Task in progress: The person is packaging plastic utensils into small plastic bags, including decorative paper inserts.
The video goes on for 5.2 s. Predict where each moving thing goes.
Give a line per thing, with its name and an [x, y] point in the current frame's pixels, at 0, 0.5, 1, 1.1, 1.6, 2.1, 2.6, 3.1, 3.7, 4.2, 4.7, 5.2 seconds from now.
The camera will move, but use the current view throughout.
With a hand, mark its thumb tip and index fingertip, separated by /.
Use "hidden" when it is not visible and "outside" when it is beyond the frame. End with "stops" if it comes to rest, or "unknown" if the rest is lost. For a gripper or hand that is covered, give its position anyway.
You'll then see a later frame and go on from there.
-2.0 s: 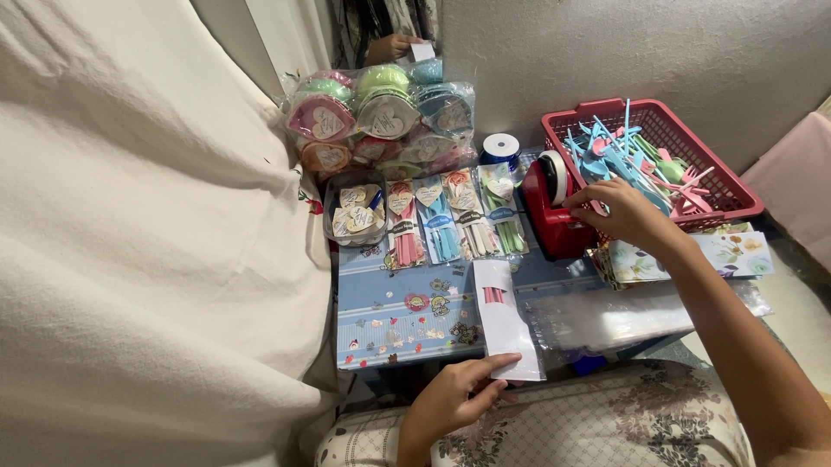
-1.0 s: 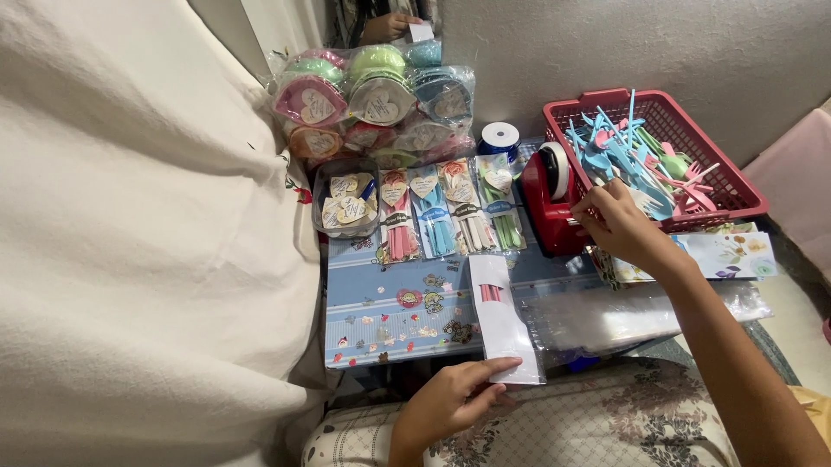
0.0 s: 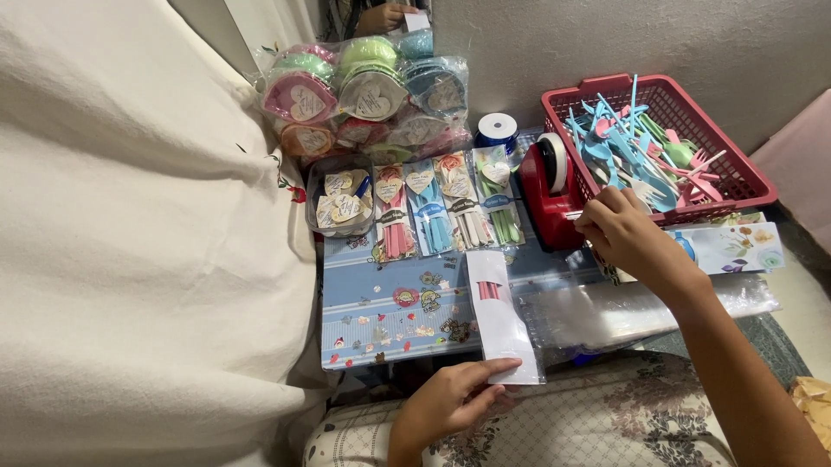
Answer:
strip of clear tape: [573, 214] [571, 215] [572, 214] [572, 214] [571, 214] [572, 214] [573, 215] [569, 216] [560, 255] [511, 307] [500, 338] [507, 331]
left hand: [499, 392]/[519, 362] [499, 391]/[518, 364] [495, 392]/[517, 362] [494, 391]/[516, 363] [498, 392]/[520, 365] [504, 392]/[523, 364] [499, 389]/[517, 361] [501, 388]/[520, 361] [496, 386]/[515, 359] [491, 381]/[509, 356] [484, 384]/[505, 357] [481, 383]/[502, 359]
right hand: [585, 232]/[585, 230] [582, 232]/[581, 231] [582, 231]/[583, 230] [582, 234]/[584, 231] [579, 234]/[581, 230] [582, 228]/[582, 230] [580, 230]/[582, 230] [579, 226]/[581, 229] [576, 266]/[563, 245] [542, 339]/[516, 304] [521, 381]/[496, 357] [537, 339]/[511, 327]

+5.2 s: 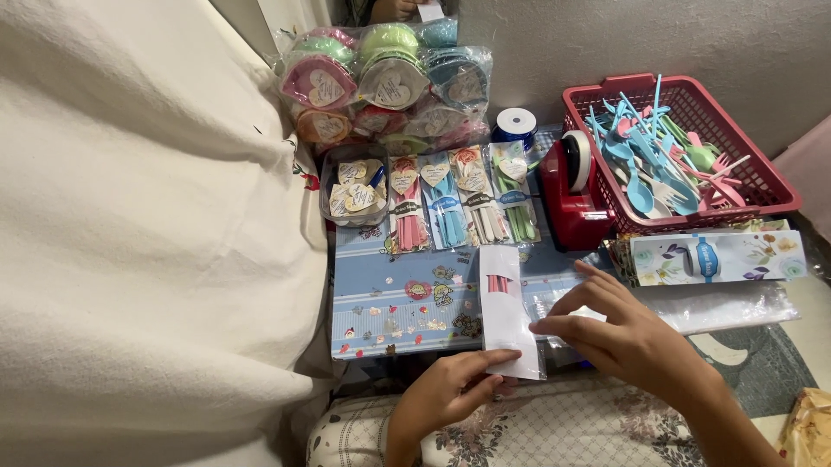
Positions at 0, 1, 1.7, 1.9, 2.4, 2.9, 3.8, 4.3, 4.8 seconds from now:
clear packet of pink utensils with paper insert: [508, 311] [503, 312] [501, 312] [501, 312] [499, 308] [498, 309] [496, 318] [434, 411] [435, 217]
strip of clear tape: [530, 327] [526, 305] [527, 297] hidden hidden hidden hidden hidden hidden
left hand: [500, 378]/[520, 355] [494, 380]/[513, 351] [490, 377]/[511, 351] [485, 377]/[511, 352] [483, 364]/[495, 331] [479, 365]/[488, 323] [475, 368]/[488, 328] outside/[381, 448] [394, 336]/[371, 291]
right hand: [560, 336]/[534, 323] [551, 325]/[532, 305] [554, 323]/[533, 288] [565, 325]/[543, 291] [549, 354]/[536, 310] [537, 360]/[508, 331] [551, 348]/[518, 310] [470, 374]/[432, 347] [445, 266]/[451, 255]

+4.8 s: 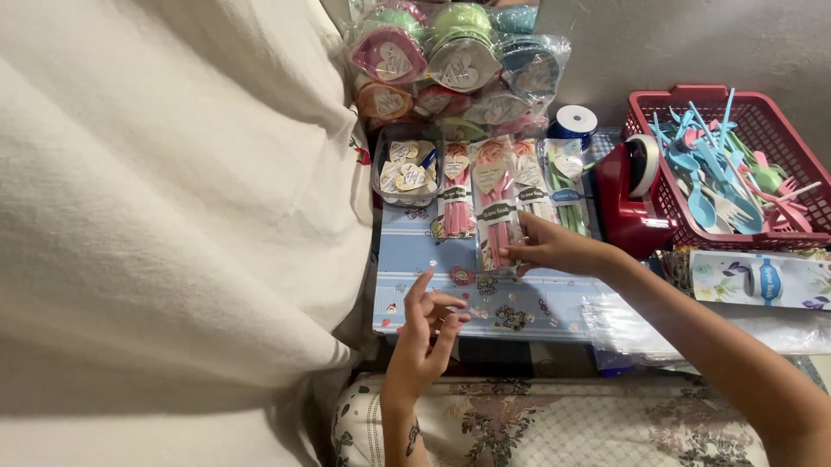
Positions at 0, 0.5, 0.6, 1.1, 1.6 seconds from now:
clear packet of pink utensils with paper insert: [495, 206] [466, 187] stops
right hand: [503, 256]/[507, 246] [482, 226]/[486, 182] [478, 227]/[484, 182] [487, 227]/[486, 185] [666, 285]/[642, 265]

